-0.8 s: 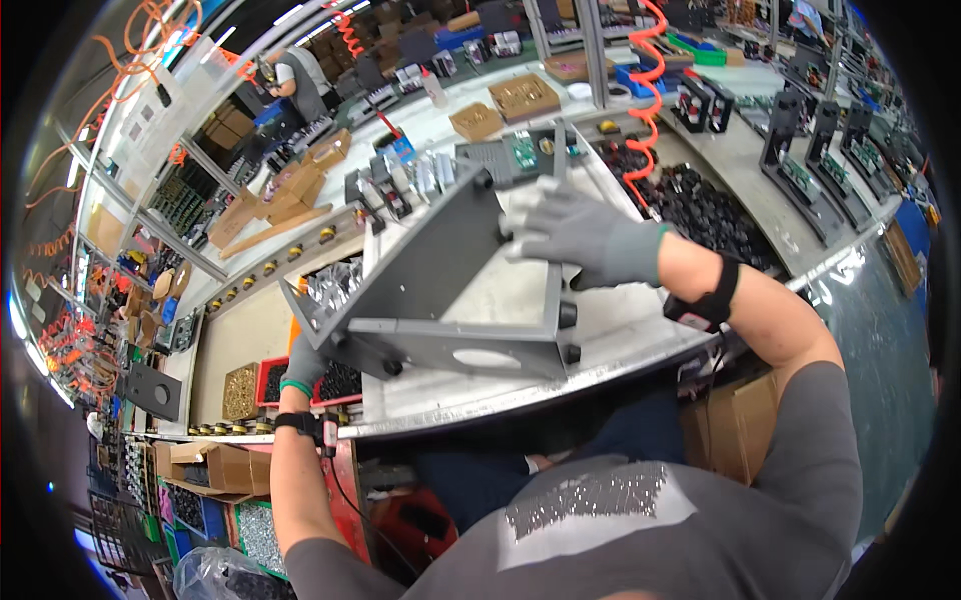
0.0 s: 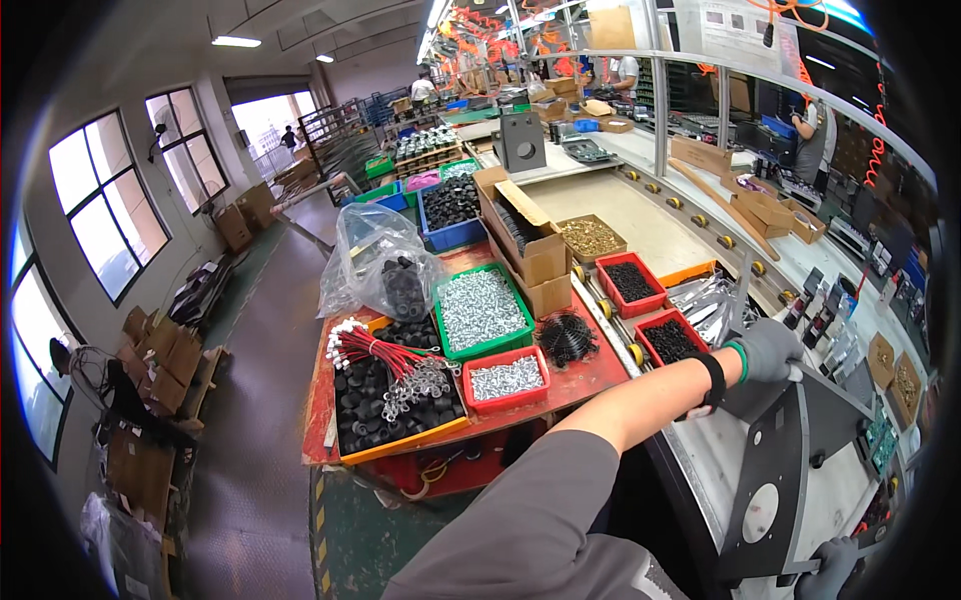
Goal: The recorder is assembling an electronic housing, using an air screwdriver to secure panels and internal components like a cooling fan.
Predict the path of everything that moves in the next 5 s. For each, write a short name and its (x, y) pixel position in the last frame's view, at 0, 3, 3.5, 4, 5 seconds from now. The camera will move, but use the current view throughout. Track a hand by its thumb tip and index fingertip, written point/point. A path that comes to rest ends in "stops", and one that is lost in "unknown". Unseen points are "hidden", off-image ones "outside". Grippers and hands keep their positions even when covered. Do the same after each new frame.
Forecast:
gray metal housing frame: (823, 408) (805, 383) (813, 386) (806, 423) (752, 371)
left hand: (796, 379)/(789, 364) (816, 386)/(804, 360) (813, 388)/(804, 359) (795, 389)/(786, 372) (608, 520)/(602, 521)

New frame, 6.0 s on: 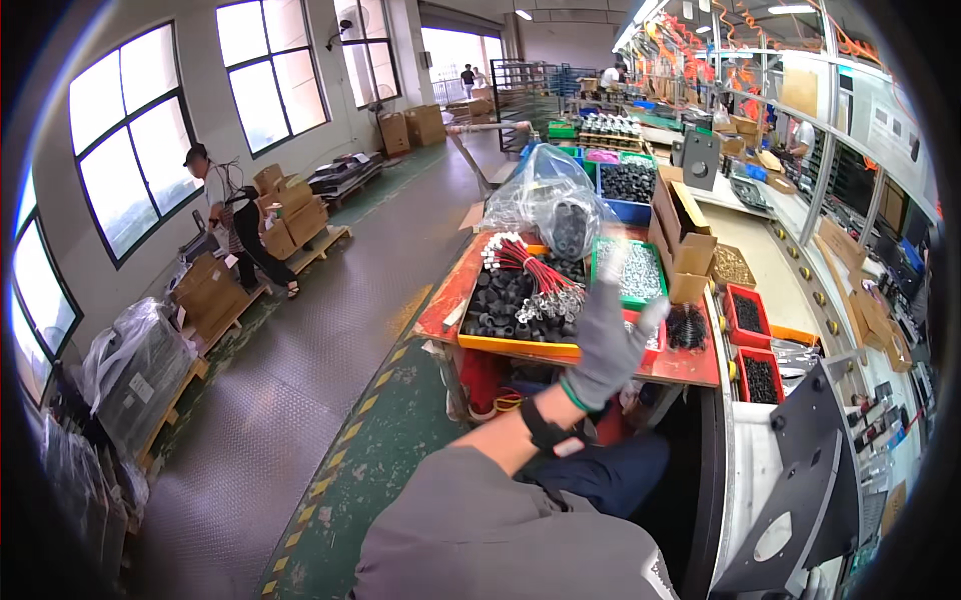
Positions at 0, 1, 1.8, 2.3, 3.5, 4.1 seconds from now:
gray metal housing frame: (811, 423) (811, 423) (815, 467) (832, 435) (867, 311) (862, 332)
gray metal housing frame: (785, 532) (753, 562) (730, 579) (777, 563) (794, 555) (805, 514)
left hand: (658, 323)/(626, 287) (718, 514)/(764, 464) (808, 397)/(823, 388) (818, 396)/(826, 378) (830, 253)/(836, 245) (833, 267)/(841, 250)
right hand: (763, 599)/(816, 568) outside/(813, 579) outside outside (807, 476)/(824, 466) (729, 550)/(769, 523)

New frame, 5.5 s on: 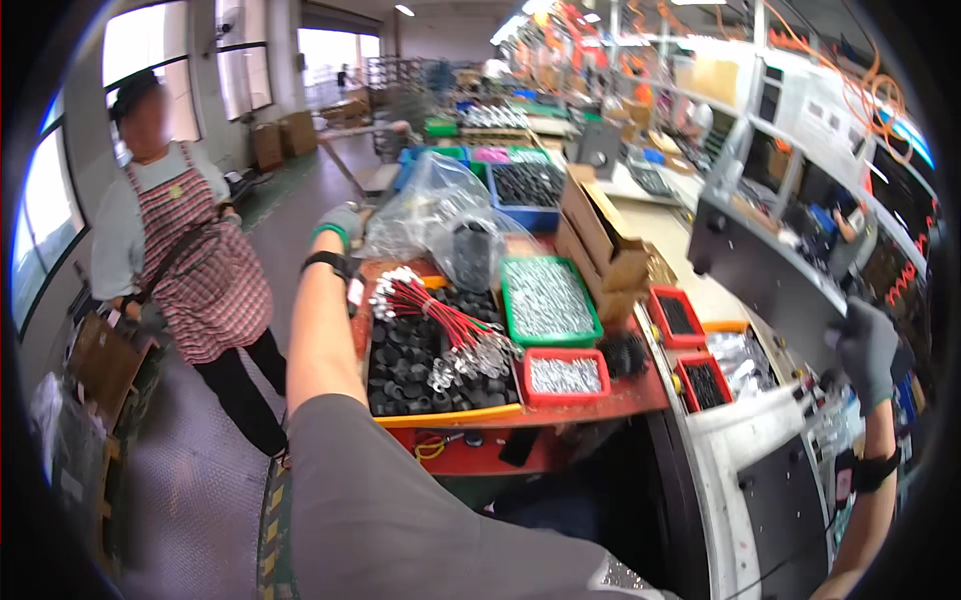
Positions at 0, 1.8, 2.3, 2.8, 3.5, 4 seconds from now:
gray metal housing frame: (769, 277) hidden (818, 308) (894, 388) (855, 368) (825, 423)
left hand: (365, 225)/(353, 216) (640, 335)/(651, 325) (711, 398)/(725, 382) (831, 338)/(846, 362) (678, 207)/(676, 206) (687, 230)/(689, 240)

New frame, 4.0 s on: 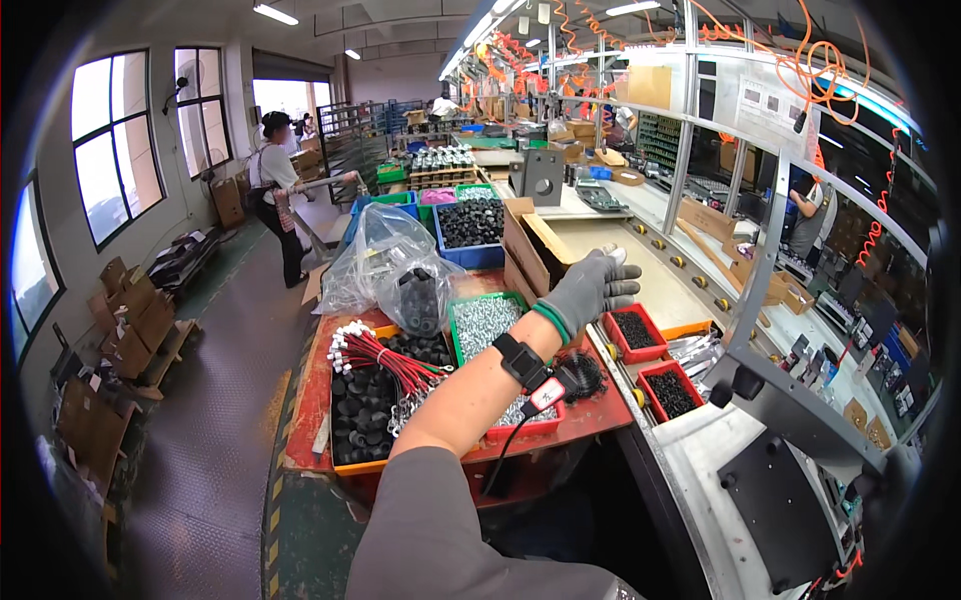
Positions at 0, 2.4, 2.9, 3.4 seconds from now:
gray metal housing frame: (796, 412) hidden (790, 456) (892, 474)
left hand: (620, 251)/(625, 260) (485, 230)/(494, 224) (478, 224)/(493, 220) (794, 430)/(796, 336)

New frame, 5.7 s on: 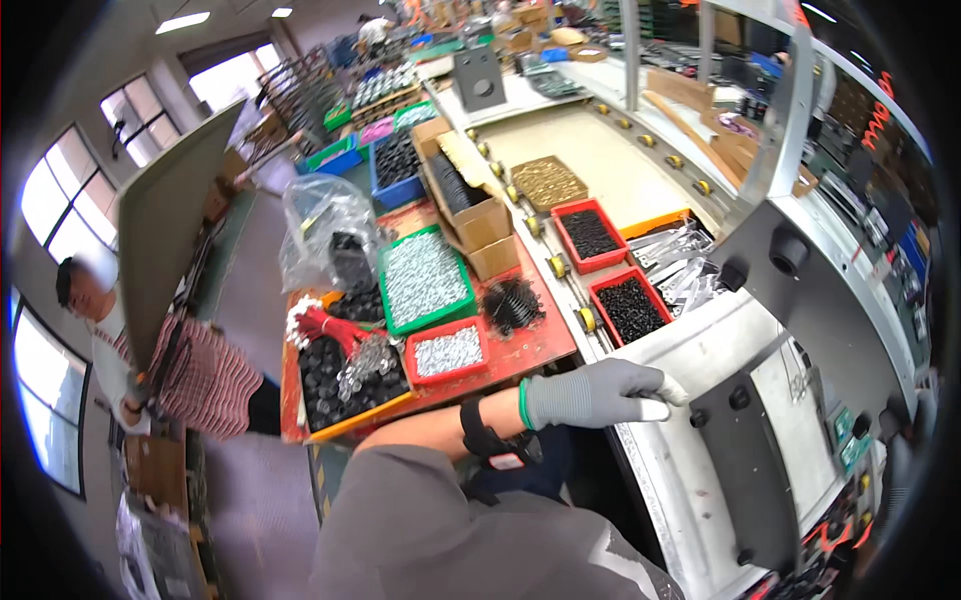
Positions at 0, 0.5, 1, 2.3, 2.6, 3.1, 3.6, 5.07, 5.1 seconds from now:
gray metal housing frame: (833, 307) (759, 142) outside (359, 204) (351, 244) (330, 224) (496, 110) (647, 250) (647, 252)
large gray pallet board: (168, 225) (254, 201) (341, 194) (389, 217) (395, 264) (408, 233) (555, 167) (638, 214) (640, 216)
left hand: (663, 416)/(676, 400) (196, 335)/(237, 307) (301, 325)/(316, 307) (395, 335)/(421, 327) (225, 320)/(237, 325) (255, 289)/(269, 289) (366, 188)/(381, 198) (524, 246)/(519, 247) (525, 250)/(520, 249)
right hand: (895, 417)/(910, 388) (880, 221)/(878, 196) outside (531, 170)/(549, 183) (552, 192)/(563, 202) (538, 184)/(554, 208) (690, 128)/(703, 151) (766, 202)/(771, 215) (763, 203)/(768, 215)

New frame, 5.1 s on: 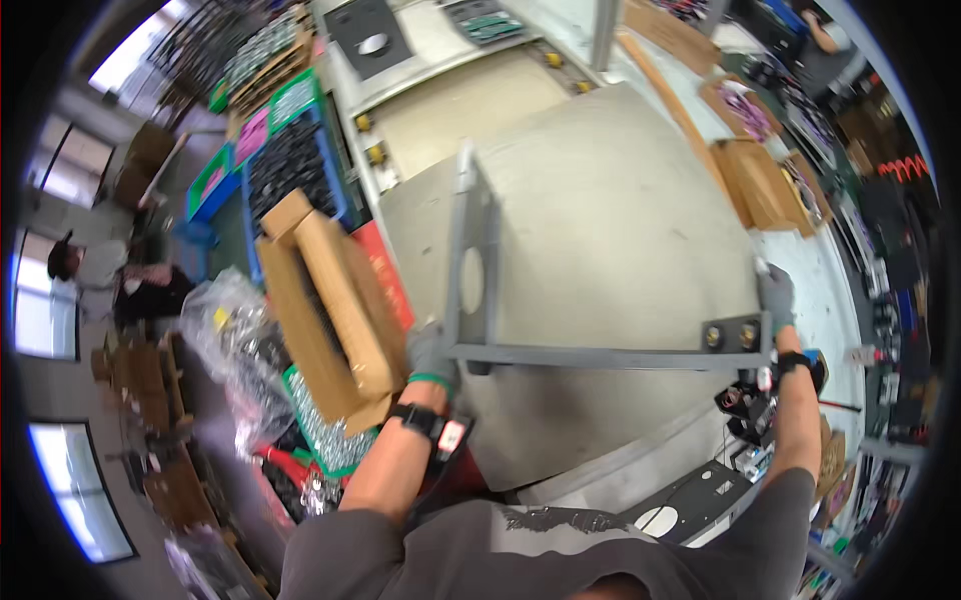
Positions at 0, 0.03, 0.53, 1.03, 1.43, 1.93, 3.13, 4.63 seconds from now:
gray metal housing frame: (586, 357) (586, 357) (575, 349) (589, 340) (589, 322) (603, 314) (610, 321) (517, 149)
large gray pallet board: (586, 285) (589, 284) (567, 274) (583, 295) (569, 295) (575, 291) (570, 298) (488, 165)
left hand: (443, 317)/(439, 309) (445, 318)/(440, 308) (423, 322)/(426, 318) (467, 362)/(446, 324) (501, 444)/(504, 390) (506, 446)/(515, 394) (197, 354)/(213, 326) (116, 446)/(94, 439)
right hand: (760, 263)/(760, 270) (755, 263)/(756, 268) (721, 266)/(723, 273) (819, 244)/(818, 224) (624, 444)/(625, 425) (678, 572)/(704, 534) (535, 450)/(546, 405) (493, 284)/(479, 238)

